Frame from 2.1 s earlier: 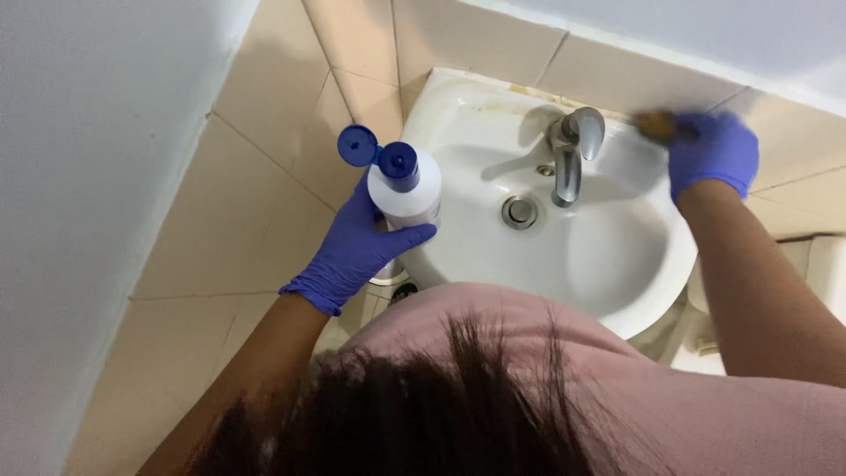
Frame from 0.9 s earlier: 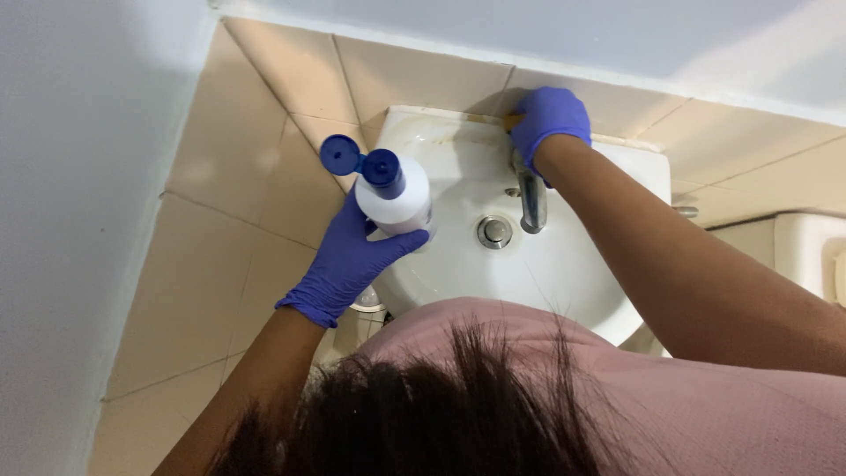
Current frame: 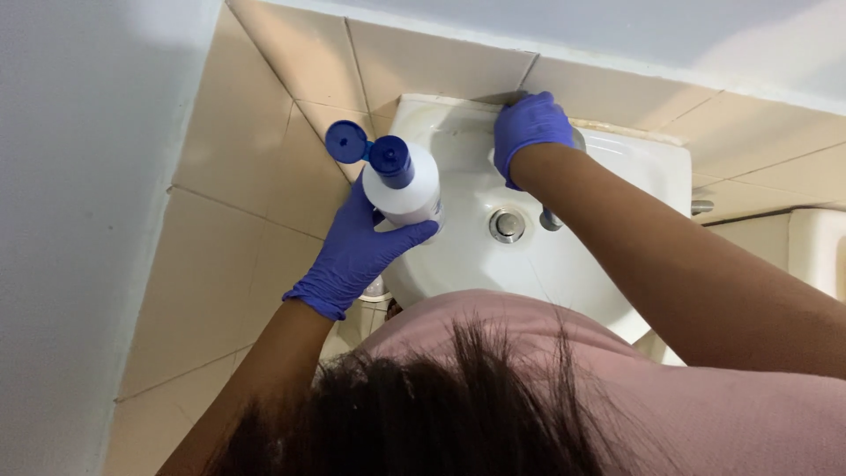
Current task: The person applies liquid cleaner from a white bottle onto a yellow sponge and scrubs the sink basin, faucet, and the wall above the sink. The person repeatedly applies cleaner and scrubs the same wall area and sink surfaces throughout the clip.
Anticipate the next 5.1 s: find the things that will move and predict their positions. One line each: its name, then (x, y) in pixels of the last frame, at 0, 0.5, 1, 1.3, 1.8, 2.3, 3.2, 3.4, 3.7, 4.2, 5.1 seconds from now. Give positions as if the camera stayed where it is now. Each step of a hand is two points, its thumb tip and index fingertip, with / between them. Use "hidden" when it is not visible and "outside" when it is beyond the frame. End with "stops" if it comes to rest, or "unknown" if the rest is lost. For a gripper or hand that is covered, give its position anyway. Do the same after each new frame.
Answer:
white cleaner bottle with blue flip cap: (403, 185) (406, 189) (410, 184) (405, 186) (420, 194) (418, 188) (401, 196) (381, 197) (369, 202) (353, 208) (342, 218)
yellow and green sponge: (516, 99) (477, 99) (455, 105) (523, 98) (484, 122) (457, 122) (437, 155) (465, 121) (425, 168) (400, 146) (442, 139)
left hand: (437, 228)/(393, 161) (440, 229)/(397, 164) (439, 229)/(400, 158) (441, 230)/(398, 159) (448, 238)/(410, 163) (453, 232)/(406, 159) (433, 235)/(389, 171) (409, 239)/(374, 179) (400, 243)/(357, 181) (389, 251)/(344, 190) (373, 255)/(335, 195)
right hand: (522, 169)/(527, 123) (477, 142)/(479, 124) (470, 188)/(440, 111) (528, 165)/(531, 148) (472, 157)/(469, 134) (461, 178)/(438, 133) (441, 161)/(429, 136) (473, 135)/(459, 102) (443, 179)/(409, 157) (417, 153)/(376, 143) (467, 152)/(431, 129)

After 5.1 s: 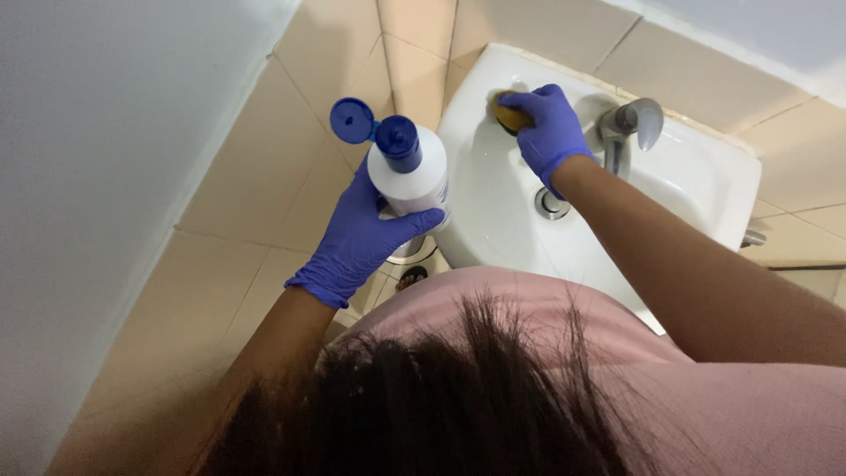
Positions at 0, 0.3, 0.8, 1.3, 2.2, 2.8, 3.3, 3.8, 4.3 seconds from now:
white cleaner bottle with blue flip cap: (410, 173) (410, 179) (388, 186) (381, 179) (414, 181) (487, 187) (508, 187) (516, 188) (463, 141)
yellow and green sponge: (510, 112) (472, 144) (472, 230) (450, 134) (516, 267) (707, 288) (789, 222) (735, 251) (590, 271)
left hand: (437, 216)/(403, 149) (442, 227)/(397, 156) (423, 228)/(382, 163) (412, 216)/(376, 158) (445, 222)/(407, 158) (508, 233)/(489, 168) (526, 234)/(505, 173) (533, 236)/(516, 177) (484, 189)/(460, 129)
right hand: (533, 131)/(501, 100) (482, 173)/(467, 133) (488, 246)/(461, 224) (466, 137)/(439, 128) (516, 267)/(489, 285) (649, 296)/(654, 318) (760, 219)/(752, 172) (720, 246)/(694, 225) (590, 270)/(561, 249)

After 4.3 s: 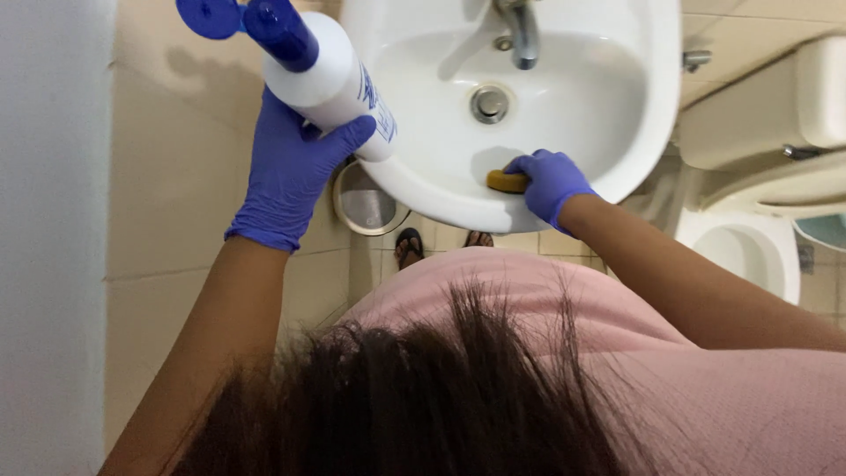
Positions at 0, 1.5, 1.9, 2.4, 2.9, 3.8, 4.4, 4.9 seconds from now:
white cleaner bottle with blue flip cap: (326, 82) (334, 93) (381, 109) (375, 107) (399, 108) stops
yellow and green sponge: (508, 181) (554, 99) (445, 132) (439, 128) (507, 130) (519, 111) (573, 7) (583, 68)
left hand: (369, 128)/(322, 70) (379, 139)/(326, 76) (416, 150)/(373, 81) (414, 150)/(361, 75) (432, 154)/(381, 72) (434, 154)/(383, 73) (430, 151)/(383, 76) (433, 149)/(391, 73)
right hand: (538, 185)/(507, 173) (610, 98)/(603, 94) (488, 132)/(482, 113) (453, 167)/(427, 119) (509, 110)/(503, 117) (508, 89)/(505, 109) outside/(553, 31) (616, 12)/(570, 59)

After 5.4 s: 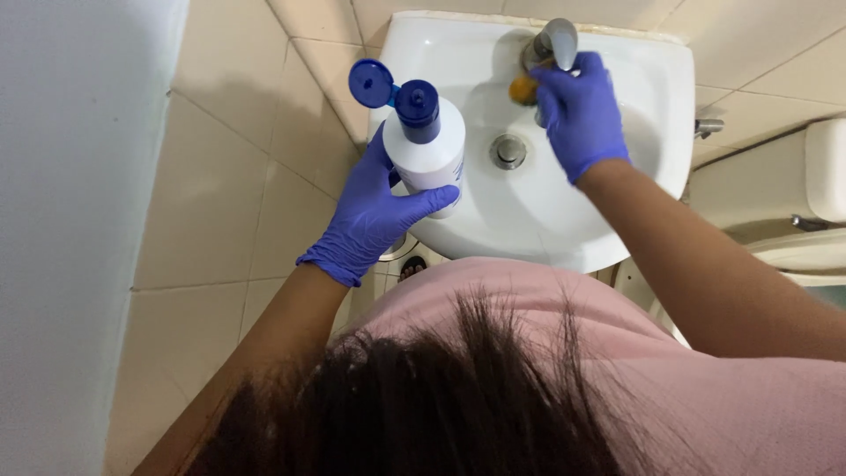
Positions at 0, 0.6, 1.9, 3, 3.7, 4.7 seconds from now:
white cleaner bottle with blue flip cap: (426, 145) (423, 145) (431, 141) (432, 159) (383, 170) (392, 127)
yellow and green sponge: (526, 89) (559, 78) (563, 80) (521, 181) (490, 168) (463, 66)
left hand: (452, 192)/(420, 121) (449, 190)/(416, 120) (453, 187)/(419, 113) (453, 202)/(432, 126) (414, 195)/(399, 153) (419, 153)/(387, 87)
right hand: (545, 88)/(534, 70) (569, 86)/(566, 94) (552, 83)/(554, 85) (522, 160)/(503, 176) (487, 145)/(484, 153) (491, 73)/(488, 58)

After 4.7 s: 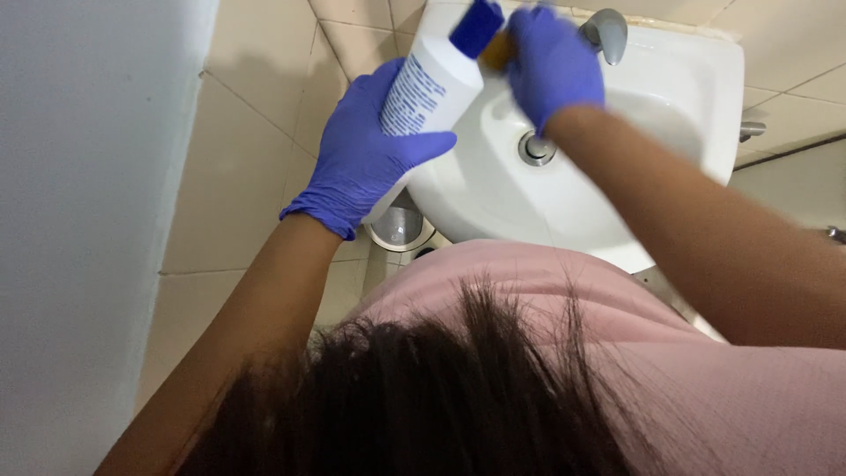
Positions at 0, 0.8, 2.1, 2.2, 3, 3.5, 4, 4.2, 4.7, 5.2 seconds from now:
white cleaner bottle with blue flip cap: (420, 112) (419, 120) (422, 124) (424, 125) (410, 128) (404, 128) (416, 132) (423, 131) (405, 126) (399, 124)
yellow and green sponge: (500, 50) (492, 36) (542, 38) (508, 31) (539, 51) (517, 57) (463, 74) (472, 49) (472, 58) (470, 59)
left hand: (447, 140)/(416, 71) (451, 136)/(426, 91) (450, 143)/(426, 94) (454, 146)/(429, 97) (453, 146)/(411, 84) (448, 146)/(402, 84) (457, 152)/(415, 89) (457, 153)/(419, 94) (436, 150)/(408, 105) (439, 152)/(398, 97)
right hand: (520, 63)/(517, 47) (516, 86)/(498, 43) (534, 85)/(539, 65) (515, 82)/(512, 59) (528, 79)/(531, 80) (519, 102)/(518, 80) (483, 115)/(462, 77) (484, 101)/(461, 64) (496, 95)/(477, 57) (493, 96)/(473, 57)

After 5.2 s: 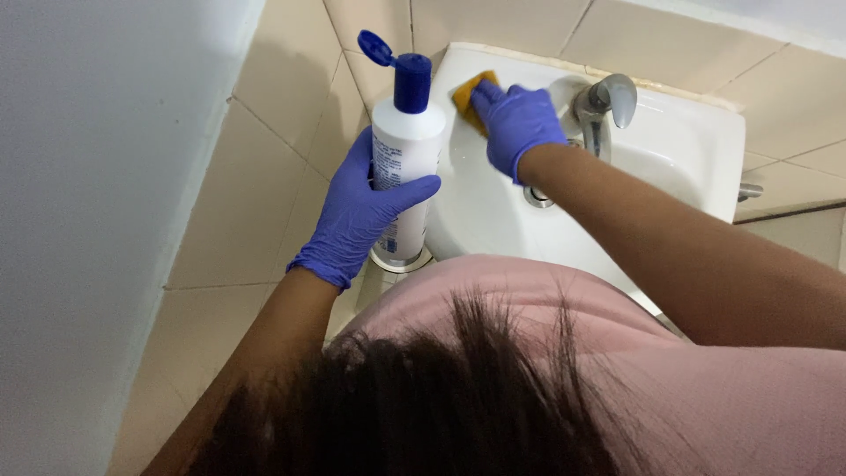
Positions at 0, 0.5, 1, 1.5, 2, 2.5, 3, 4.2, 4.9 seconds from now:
white cleaner bottle with blue flip cap: (404, 160) (404, 169) (402, 169) (405, 176) (416, 170) (417, 170) (408, 171) (446, 173) (431, 184)
yellow and green sponge: (473, 98) (533, 106) (517, 105) (488, 102) (483, 84) (474, 88) (541, 200) (610, 216) (552, 228)
left hand: (441, 188)/(405, 135) (437, 192)/(404, 145) (435, 192)/(402, 142) (436, 199)/(404, 145) (442, 194)/(417, 146) (449, 194)/(411, 137) (442, 195)/(407, 144) (482, 200)/(443, 141) (474, 204)/(423, 152)
right hand: (494, 132)/(476, 95) (521, 136)/(531, 111) (507, 161)/(515, 120) (504, 160)/(499, 111) (498, 138)/(492, 100) (495, 142)/(478, 100) (549, 234)/(540, 203) (609, 231)/(604, 225) (566, 257)/(542, 239)

